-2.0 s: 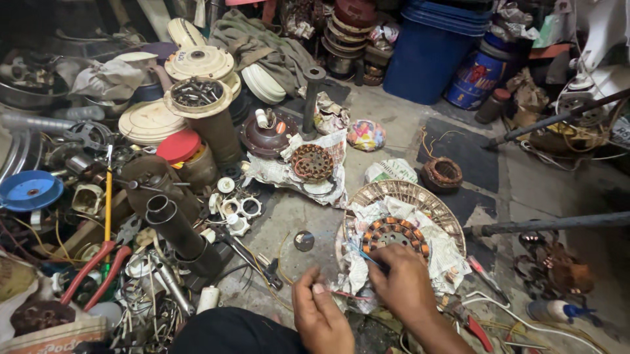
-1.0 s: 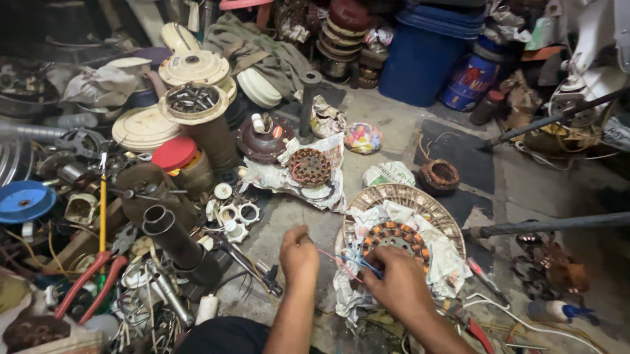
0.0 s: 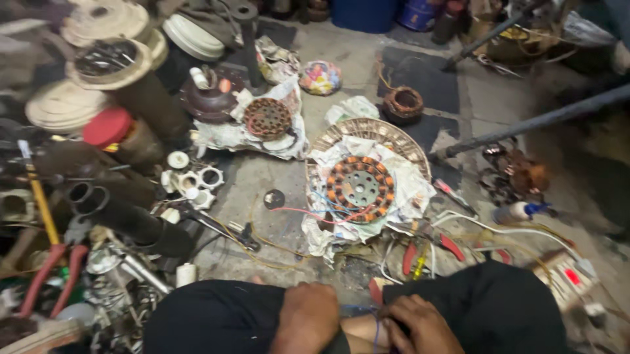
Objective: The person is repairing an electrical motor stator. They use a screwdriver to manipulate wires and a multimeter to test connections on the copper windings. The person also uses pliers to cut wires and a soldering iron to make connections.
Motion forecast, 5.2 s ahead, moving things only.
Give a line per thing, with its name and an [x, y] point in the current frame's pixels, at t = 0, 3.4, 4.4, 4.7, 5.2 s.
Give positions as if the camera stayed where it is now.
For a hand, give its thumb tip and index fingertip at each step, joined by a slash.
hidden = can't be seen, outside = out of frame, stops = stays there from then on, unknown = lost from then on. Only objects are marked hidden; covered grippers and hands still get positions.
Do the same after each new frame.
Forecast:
yellow test lead wire: [261, 260] [261, 260] [302, 269] [310, 270] [282, 276]
yellow test lead wire: [290, 252] [290, 252] [315, 264] [329, 271] [370, 181]
right hand: [390, 324]/[382, 312] [572, 301]/[575, 301] [587, 253]/[595, 262] [435, 267]/[429, 259] [376, 185]/[373, 184]

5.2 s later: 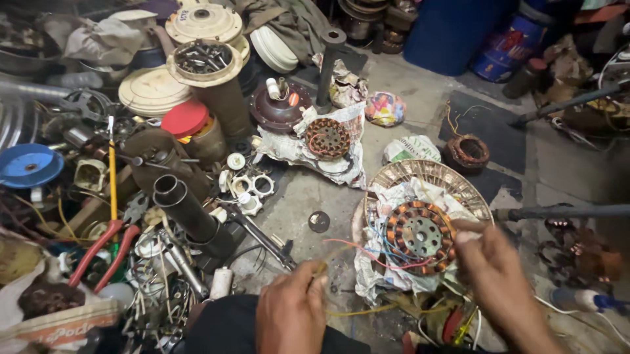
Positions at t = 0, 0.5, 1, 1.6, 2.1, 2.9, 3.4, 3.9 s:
yellow test lead wire: [340, 313] [333, 301] stops
yellow test lead wire: [448, 231] [395, 193] [391, 197] stops
left hand: [318, 284]/[313, 274] [302, 274]/[296, 266] [299, 279]/[298, 273] [298, 277]/[297, 274] [297, 277]/[298, 282] [299, 278]/[300, 282] [299, 277]/[300, 280] [297, 274]/[297, 274]
right hand: [457, 237]/[448, 234] [407, 194]/[410, 188] [400, 194]/[404, 189] stops

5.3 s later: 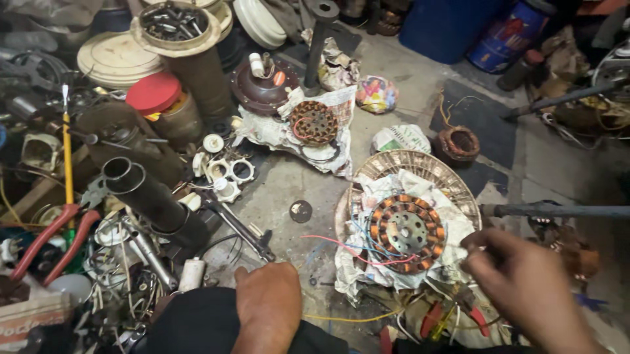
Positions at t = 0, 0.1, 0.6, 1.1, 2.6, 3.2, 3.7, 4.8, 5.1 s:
yellow test lead wire: [327, 319] [325, 320] [321, 323] [321, 321] [326, 326] [313, 317] [314, 311] [313, 305] [313, 314]
yellow test lead wire: [455, 247] [448, 248] [449, 248] [445, 253] [399, 275] [407, 224] [379, 208] stops
left hand: [282, 283]/[285, 288] [282, 284]/[284, 289] [280, 285]/[283, 289] [279, 286]/[282, 289] [302, 278]/[299, 258] [274, 273]/[276, 275] [278, 270]/[275, 271] [273, 269]/[273, 268] [273, 276]/[276, 276]
right hand: [467, 248]/[471, 239] [461, 253]/[470, 245] [457, 255]/[465, 246] [456, 260]/[463, 252] [412, 288]/[415, 274] [413, 237]/[415, 225] [392, 210]/[396, 204] stops

